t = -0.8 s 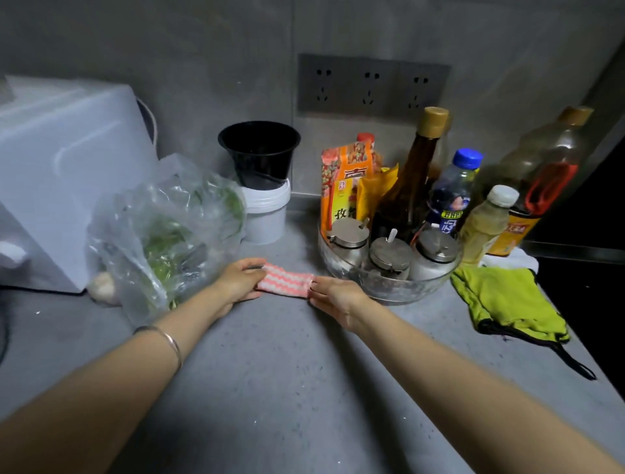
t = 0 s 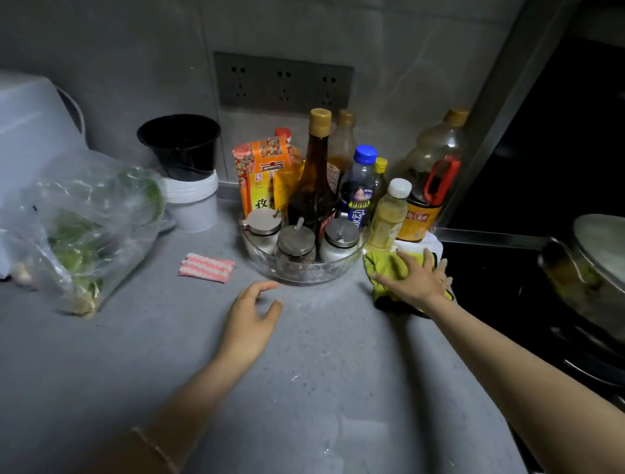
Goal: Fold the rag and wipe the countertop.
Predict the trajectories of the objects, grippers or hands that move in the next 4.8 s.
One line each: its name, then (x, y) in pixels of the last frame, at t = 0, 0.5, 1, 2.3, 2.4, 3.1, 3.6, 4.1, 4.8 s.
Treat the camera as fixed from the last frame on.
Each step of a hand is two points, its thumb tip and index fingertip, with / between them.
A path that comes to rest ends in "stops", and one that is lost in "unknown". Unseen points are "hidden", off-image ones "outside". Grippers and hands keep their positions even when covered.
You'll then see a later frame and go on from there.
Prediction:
lime green cloth with black trim: (402, 278) (362, 313) (180, 348) (270, 383) (336, 352) (502, 471) outside outside (354, 376)
left hand: (275, 304)/(278, 288) (182, 374)/(173, 360) (35, 428)/(41, 409) (39, 471)/(40, 435) (89, 466)/(87, 424) (327, 454)/(311, 411) (327, 453)/(313, 411) (312, 454)/(301, 412) (206, 438)/(203, 402)
right hand: (372, 276)/(397, 251) (338, 319)/(350, 290) (159, 373)/(163, 329) (251, 418)/(254, 374) (318, 373)/(322, 340) outside/(495, 426) outside/(462, 423) outside/(369, 437) (342, 370)/(359, 337)

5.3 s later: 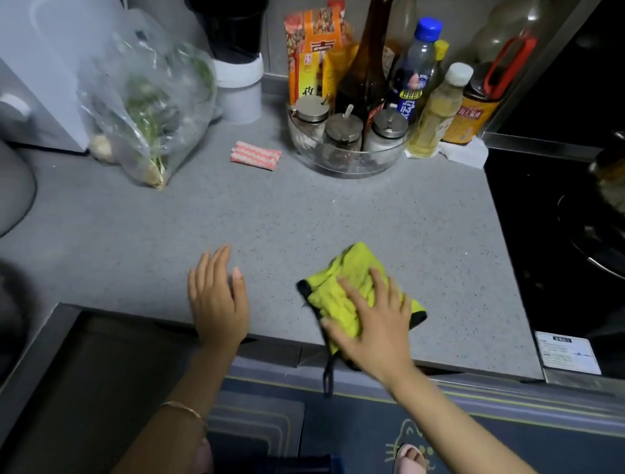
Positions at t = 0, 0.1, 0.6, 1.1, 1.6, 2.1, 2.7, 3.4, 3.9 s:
lime green cloth with black trim: (357, 297) (306, 305) (394, 244) (339, 244) (476, 310) (356, 314) (414, 296) (409, 210) (445, 187)
left hand: (229, 269)/(224, 252) (223, 270)/(222, 250) (243, 264)/(233, 242) (273, 244)/(264, 229) (331, 258)/(318, 237) (284, 274)/(276, 257) (250, 248)/(238, 233) (298, 199)/(287, 190) (353, 188)/(341, 178)
right hand: (324, 317)/(338, 280) (270, 340)/(282, 292) (369, 244)/(386, 218) (317, 251)/(327, 219) (442, 304)/(459, 285) (333, 345)/(348, 302) (368, 297)/(395, 270) (393, 213)/(397, 192) (429, 188)/(428, 163)

